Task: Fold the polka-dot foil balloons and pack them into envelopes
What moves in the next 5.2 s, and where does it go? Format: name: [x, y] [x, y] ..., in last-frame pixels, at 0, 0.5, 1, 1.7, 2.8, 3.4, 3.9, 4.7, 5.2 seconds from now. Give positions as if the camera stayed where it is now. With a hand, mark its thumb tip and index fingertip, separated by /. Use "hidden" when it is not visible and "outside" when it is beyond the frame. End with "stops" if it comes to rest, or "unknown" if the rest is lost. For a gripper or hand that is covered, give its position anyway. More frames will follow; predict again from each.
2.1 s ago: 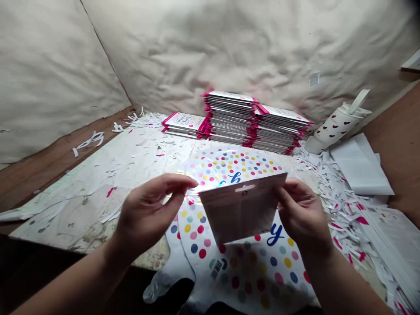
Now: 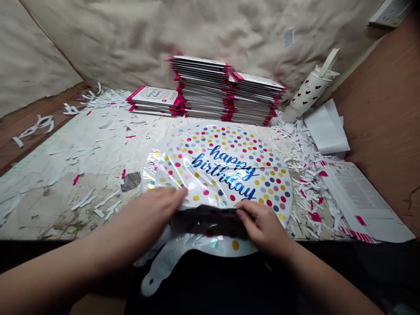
polka-dot foil balloon: [223, 175] [223, 179] [221, 159] [218, 153] [192, 150] [189, 148] [218, 151] [208, 194] [209, 194]
left hand: [174, 209]/[192, 197] [175, 214]/[199, 208] unknown
right hand: [241, 211]/[235, 216] [285, 210]/[274, 191] [279, 161]/[278, 167] [244, 176]/[251, 161] [184, 184]/[172, 168] [181, 168]/[179, 169] [255, 179]/[241, 162] [237, 224]/[224, 220] [247, 221]/[237, 219]

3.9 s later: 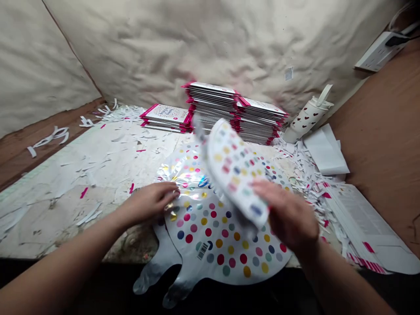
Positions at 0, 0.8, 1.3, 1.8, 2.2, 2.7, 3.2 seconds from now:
polka-dot foil balloon: [235, 173] [217, 213] [216, 213] [211, 202] [209, 199] [210, 197] [234, 231]
left hand: [177, 194]/[178, 187] [206, 169]/[210, 163] [246, 209]/[249, 187] [227, 212]/[235, 195] [184, 196]/[189, 177] [226, 241]/[220, 210] [220, 236]/[238, 224]
right hand: [269, 202]/[259, 186] [247, 247]/[233, 242] [257, 244]/[247, 241] [254, 206]/[251, 215] [243, 187]/[245, 197] [243, 211]/[233, 203] [257, 231]/[264, 203]

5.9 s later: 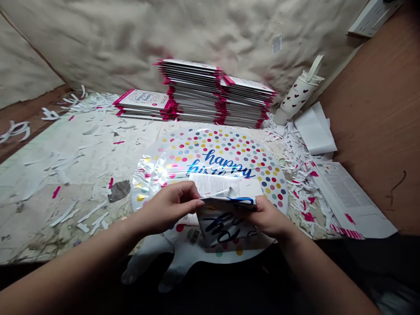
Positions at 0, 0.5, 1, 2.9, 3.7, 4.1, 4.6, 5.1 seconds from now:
polka-dot foil balloon: [226, 219] [270, 197] [263, 198] [235, 172] hidden hidden hidden hidden
white and pink envelope: [220, 186] [214, 213] [214, 222] [239, 167] [226, 222] [229, 225] [228, 218] [227, 202]
left hand: [204, 203]/[198, 203] [205, 219]/[205, 216] [237, 198]/[239, 197] [221, 190]/[213, 158] [217, 208]/[209, 226] [219, 210]/[215, 229] [220, 208]/[219, 231] [215, 205]/[220, 222]
right hand: [235, 216]/[228, 214] [276, 193]/[274, 188] [268, 196]/[264, 192] [253, 187]/[256, 164] [221, 198]/[216, 200] [222, 206]/[220, 213] [226, 206]/[221, 210] [245, 192]/[243, 167]

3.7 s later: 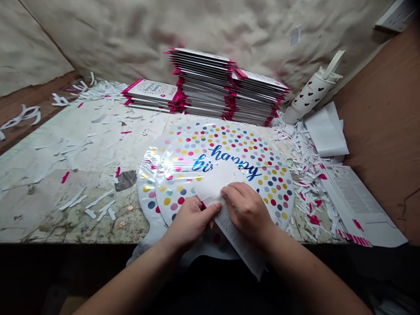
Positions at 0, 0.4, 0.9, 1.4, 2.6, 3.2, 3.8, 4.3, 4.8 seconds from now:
white and pink envelope: [233, 219] [236, 222] [235, 215] [234, 198] [210, 174] [215, 178] [219, 181] [239, 187] hidden
left hand: [224, 204]/[215, 221] [225, 206]/[220, 225] [227, 204]/[225, 227] [222, 201]/[226, 218] [193, 202]/[189, 204] [202, 197]/[203, 196] [205, 201]/[205, 213] [216, 204]/[223, 192] unknown
right hand: [228, 194]/[222, 196] [229, 202]/[226, 209] [233, 203]/[227, 206] [253, 190]/[253, 164] [219, 204]/[204, 193] [224, 217]/[215, 207] [220, 213]/[209, 207] [239, 191]/[237, 164] [269, 149]/[255, 147]

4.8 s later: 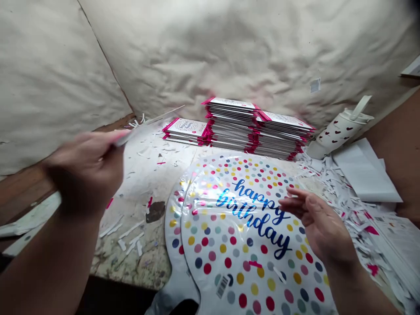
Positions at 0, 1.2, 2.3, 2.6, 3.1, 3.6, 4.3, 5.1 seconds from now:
polka-dot foil balloon: [253, 219] [260, 230] [259, 226] [264, 223] [262, 223] [263, 209] [256, 195] [232, 192]
right hand: [306, 198]/[288, 191] outside/[274, 306] [318, 290]/[305, 250] [282, 303]/[265, 243] [313, 296]/[298, 240] [327, 221]/[320, 224] [246, 227]/[245, 200] [239, 185]/[246, 158]

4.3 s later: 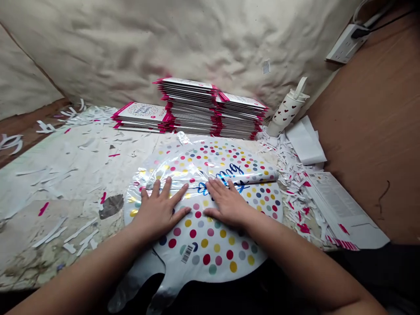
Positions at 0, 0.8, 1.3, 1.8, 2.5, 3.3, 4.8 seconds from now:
polka-dot foil balloon: [210, 171] [187, 167] [184, 164] [193, 155] [206, 221] [205, 217] [217, 229]
left hand: [188, 207]/[186, 185] [228, 208]/[222, 185] [153, 193]/[161, 190] [165, 211]/[163, 189] [159, 164]/[163, 170] [232, 220]/[240, 198] [202, 236]/[215, 216]
right hand: [209, 203]/[209, 180] [192, 164]/[201, 138] [183, 196]/[173, 185] [198, 160]/[194, 161] [235, 251]/[221, 244] [244, 242]/[233, 240] [241, 231]/[253, 199]

